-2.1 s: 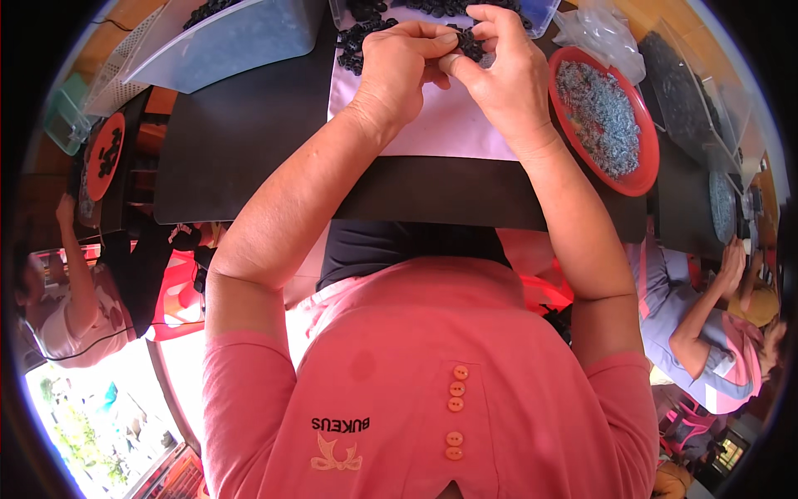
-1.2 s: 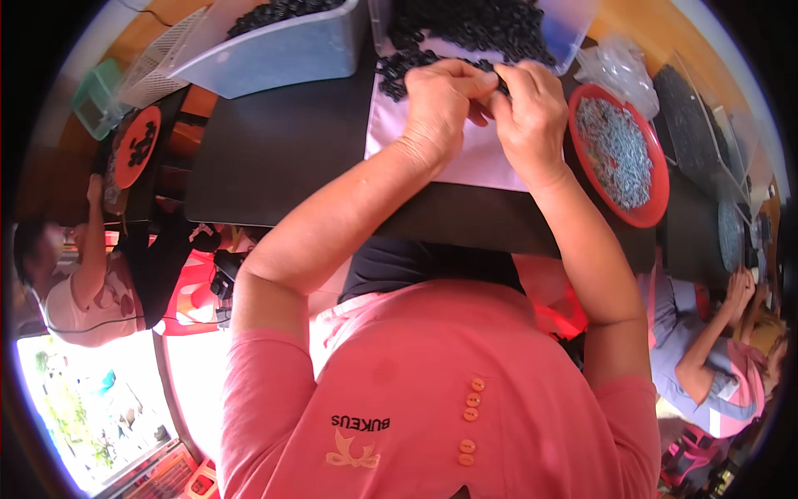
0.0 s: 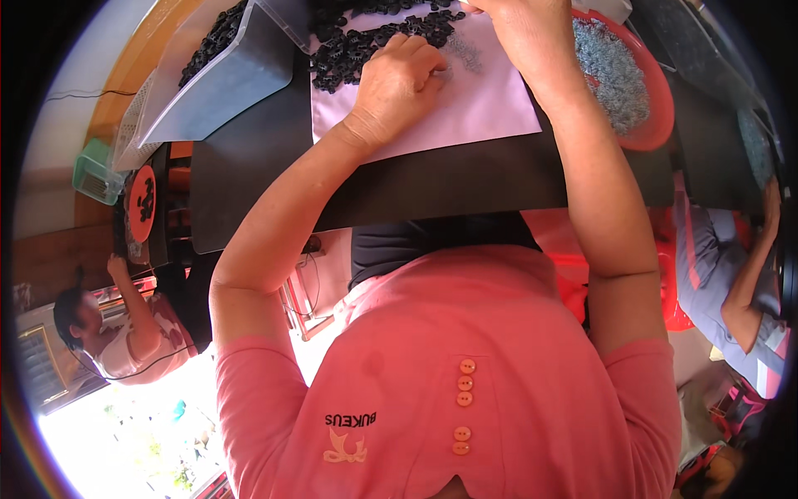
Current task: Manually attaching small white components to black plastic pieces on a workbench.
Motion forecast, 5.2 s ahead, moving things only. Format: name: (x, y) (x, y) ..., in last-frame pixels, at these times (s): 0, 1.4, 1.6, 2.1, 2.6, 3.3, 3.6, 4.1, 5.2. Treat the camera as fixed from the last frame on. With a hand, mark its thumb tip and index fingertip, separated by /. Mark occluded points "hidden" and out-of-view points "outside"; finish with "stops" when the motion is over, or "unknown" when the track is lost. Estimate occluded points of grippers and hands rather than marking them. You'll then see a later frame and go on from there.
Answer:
small black plastic piece: hidden hidden hidden hidden hidden (411, 43) (406, 45) hidden (396, 35)
small silvery-white clip: hidden (423, 14) (422, 8) (425, 5) (426, 9) (415, 34) (399, 41) hidden hidden
left hand: (439, 76)/(440, 68) (351, 45)/(347, 43) (366, 42)/(358, 37) (390, 47)/(375, 36) (376, 40)/(371, 34) (398, 45)/(403, 42) (400, 45)/(407, 45) (322, 26)/(330, 27) (381, 35)/(390, 35)
right hand: outside (429, 10)/(429, 20) (431, 5)/(432, 15) (436, 1)/(436, 11) (434, 6)/(436, 17) (427, 34)/(429, 33) (410, 40)/(401, 32) (389, 76)/(373, 78) (416, 20)/(403, 11)

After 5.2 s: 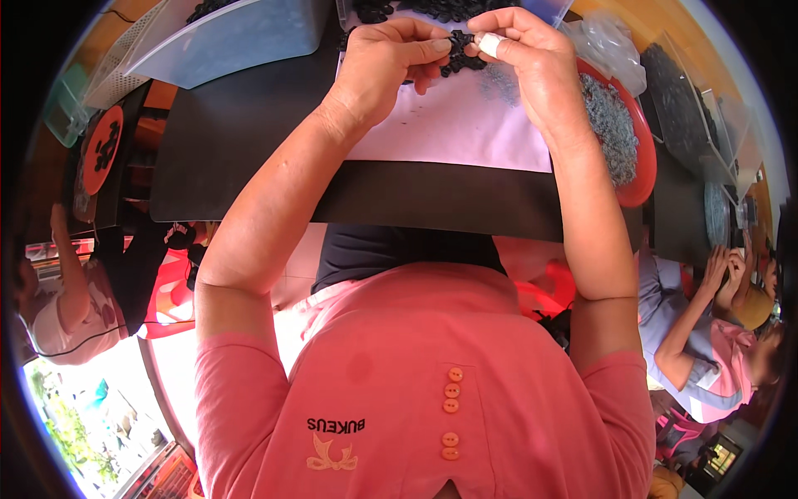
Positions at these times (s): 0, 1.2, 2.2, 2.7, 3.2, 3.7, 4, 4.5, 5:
left hand: (440, 39)/(445, 42) (450, 59)/(452, 63) (444, 45)/(445, 53) (450, 53)/(450, 62) outside (435, 26)/(441, 15) (448, 37)/(458, 28) (436, 37)/(433, 29) (406, 103)/(406, 89)
right hand: (482, 40)/(473, 26) (476, 57)/(459, 37) (456, 55)/(463, 31) (467, 61)/(471, 56) (494, 46)/(506, 16) (539, 28)/(541, 21) (512, 55)/(508, 56) (488, 85)/(486, 77) (471, 84)/(468, 76)

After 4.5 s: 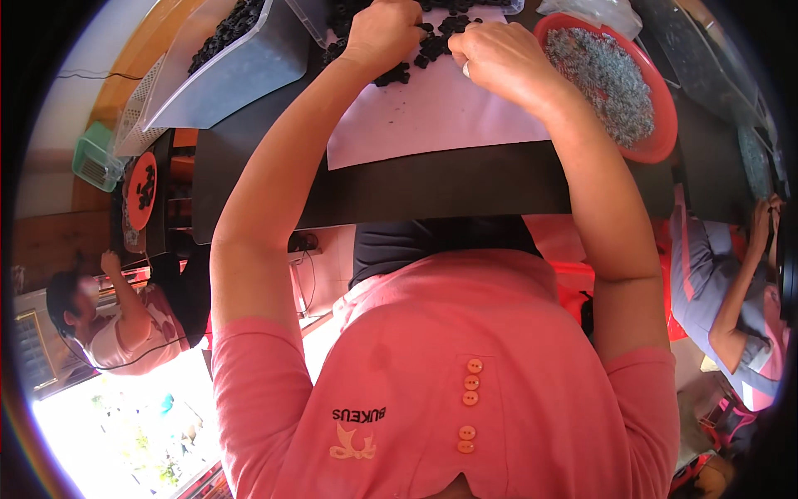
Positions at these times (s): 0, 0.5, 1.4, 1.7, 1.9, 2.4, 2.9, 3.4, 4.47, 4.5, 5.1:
small black plastic piece: hidden hidden (441, 34) (443, 41) (445, 45) (432, 39) (419, 34) hidden hidden hidden hidden
small black plastic piece: hidden (404, 106) (404, 106) (404, 106) (404, 106) (404, 106) (404, 106) (404, 106) (413, 42) (413, 42) (411, 35)
left hand: (415, 30)/(410, 24) (398, 100)/(394, 87) (427, 29)/(444, 45) (430, 34)/(441, 45) (436, 42)/(441, 49) (419, 40)/(431, 48) (402, 34)/(416, 44) (418, 63)/(415, 67) (394, 35)/(417, 33) (396, 35)/(418, 33) (401, 31)/(423, 30)
right hand: (475, 64)/(470, 57) (458, 67)/(454, 60) (442, 29)/(440, 32) (442, 27)/(436, 30) (445, 35)/(437, 33) (455, 52)/(440, 40) (429, 39)/(425, 36) (437, 21)/(435, 23) (443, 32)/(427, 26) (443, 32)/(427, 25) (430, 35)/(423, 26)

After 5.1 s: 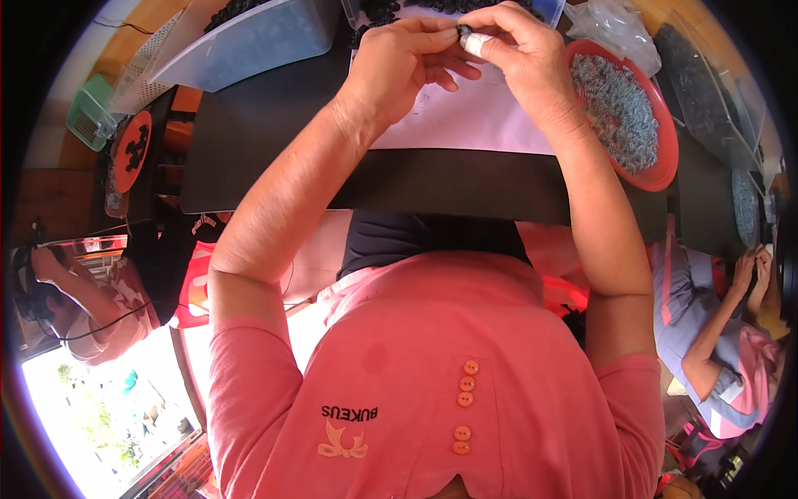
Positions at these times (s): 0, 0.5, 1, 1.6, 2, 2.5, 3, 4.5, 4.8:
small black plastic piece: (463, 32) (414, 23) (420, 22) (413, 22) (418, 25) (427, 31) (436, 37) (451, 44) (446, 42)
left hand: (443, 26)/(462, 31) (409, 13)/(417, 25) (411, 18)/(418, 24) (401, 23)/(408, 26) (407, 24)/(411, 28) (420, 29)/(424, 31) (430, 37)/(434, 39) (446, 43)/(450, 49) (444, 45)/(446, 47)
right hand: (473, 36)/(469, 27) (477, 44)/(468, 32) (461, 60)/(458, 55) (459, 52)/(457, 45) (458, 54)/(453, 49) (460, 38)/(452, 32) (458, 31)/(451, 24) (467, 29)/(454, 19) (460, 31)/(446, 18)

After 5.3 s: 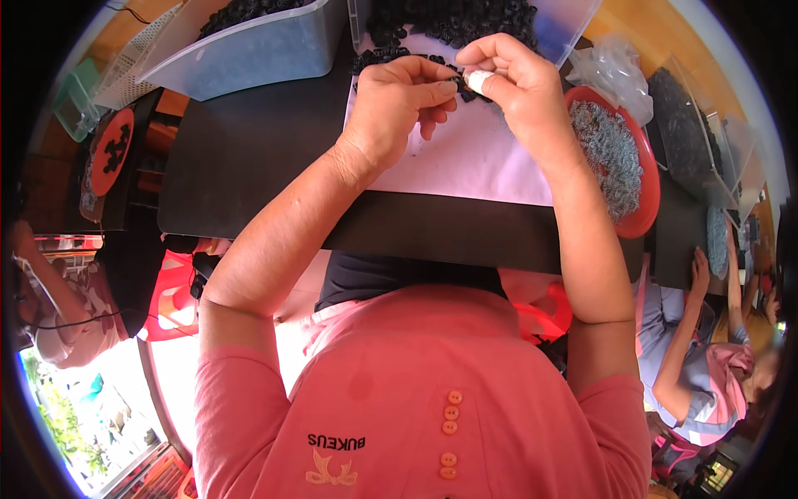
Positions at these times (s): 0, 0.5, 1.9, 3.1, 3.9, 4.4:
right hand: (473, 76)/(463, 61) (472, 82)/(457, 65) (472, 76)/(457, 54) (470, 81)/(451, 45) (485, 73)/(473, 56) (480, 76)/(466, 59)

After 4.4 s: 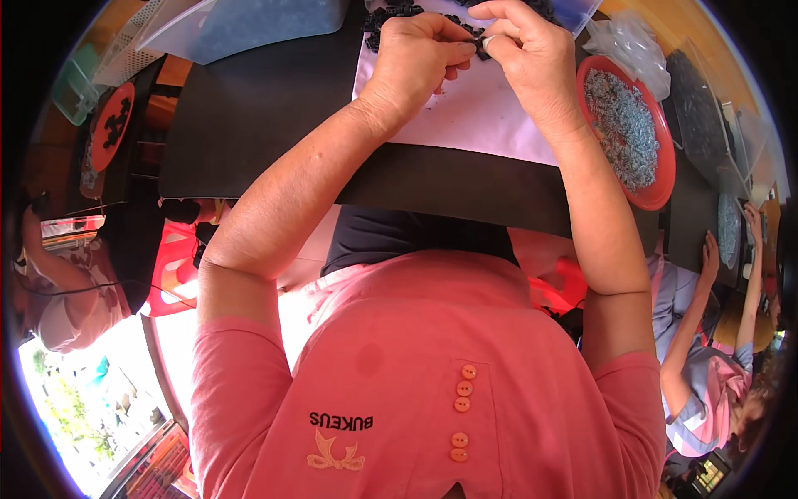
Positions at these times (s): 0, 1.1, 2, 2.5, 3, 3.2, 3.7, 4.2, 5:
small black plastic piece: (479, 44) (467, 42) (471, 39) (469, 32) (470, 25) (468, 29) (487, 45) (482, 27) (474, 27)
left hand: (470, 48)/(469, 48) (462, 50)/(459, 45) (462, 41)/(463, 39) (459, 35)/(463, 34) (452, 23)/(460, 25) (457, 28)/(460, 33) (473, 44)/(471, 51) (468, 26)/(479, 33) (467, 26)/(471, 29)
right hand: (496, 33)/(481, 15) (486, 38)/(468, 28) (491, 23)/(480, 3) (494, 26)/(483, 6) (468, 37)/(484, 17) (468, 39)/(476, 22) (472, 47)/(494, 39) (480, 31)/(493, 14) (464, 34)/(472, 5)

